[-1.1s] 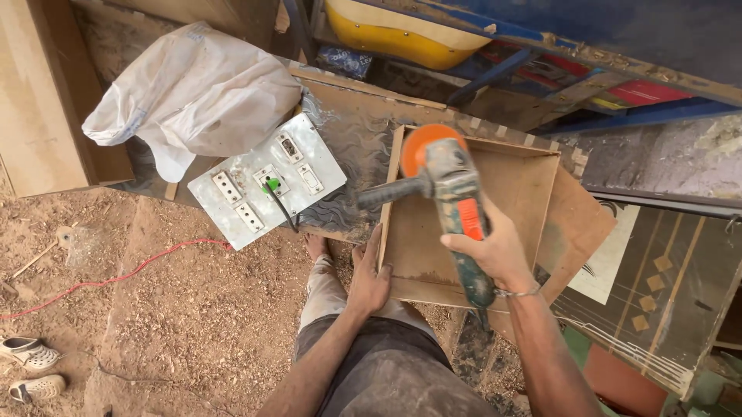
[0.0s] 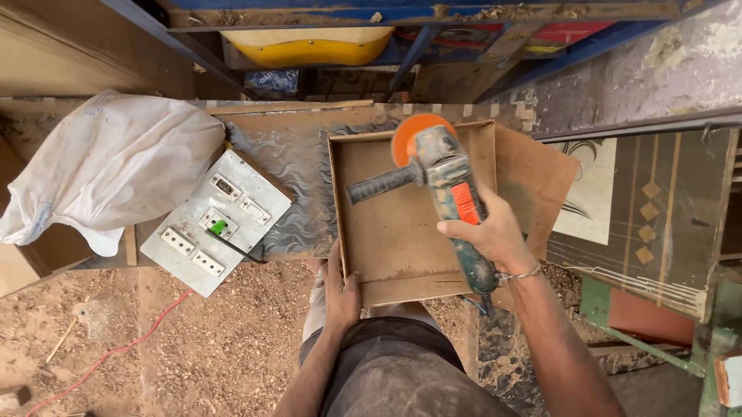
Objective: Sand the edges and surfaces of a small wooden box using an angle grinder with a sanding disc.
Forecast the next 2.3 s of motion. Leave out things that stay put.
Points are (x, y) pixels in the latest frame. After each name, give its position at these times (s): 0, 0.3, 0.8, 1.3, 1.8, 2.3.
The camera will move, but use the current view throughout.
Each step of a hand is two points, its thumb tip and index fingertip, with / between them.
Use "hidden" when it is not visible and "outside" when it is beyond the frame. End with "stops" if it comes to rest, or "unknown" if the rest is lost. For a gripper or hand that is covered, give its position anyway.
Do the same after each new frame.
angle grinder with orange sanding disc: (454, 197) (496, 203) (470, 200) (480, 199) (487, 208) (500, 231)
left hand: (354, 277)/(335, 242) (354, 280)/(337, 242) (343, 273)/(327, 244) (337, 268)/(328, 244) stops
right hand: (440, 228)/(449, 189) (478, 225)/(487, 191) (456, 230)/(471, 182) (464, 228)/(493, 172) (473, 231)/(504, 179) (484, 254)/(505, 206)

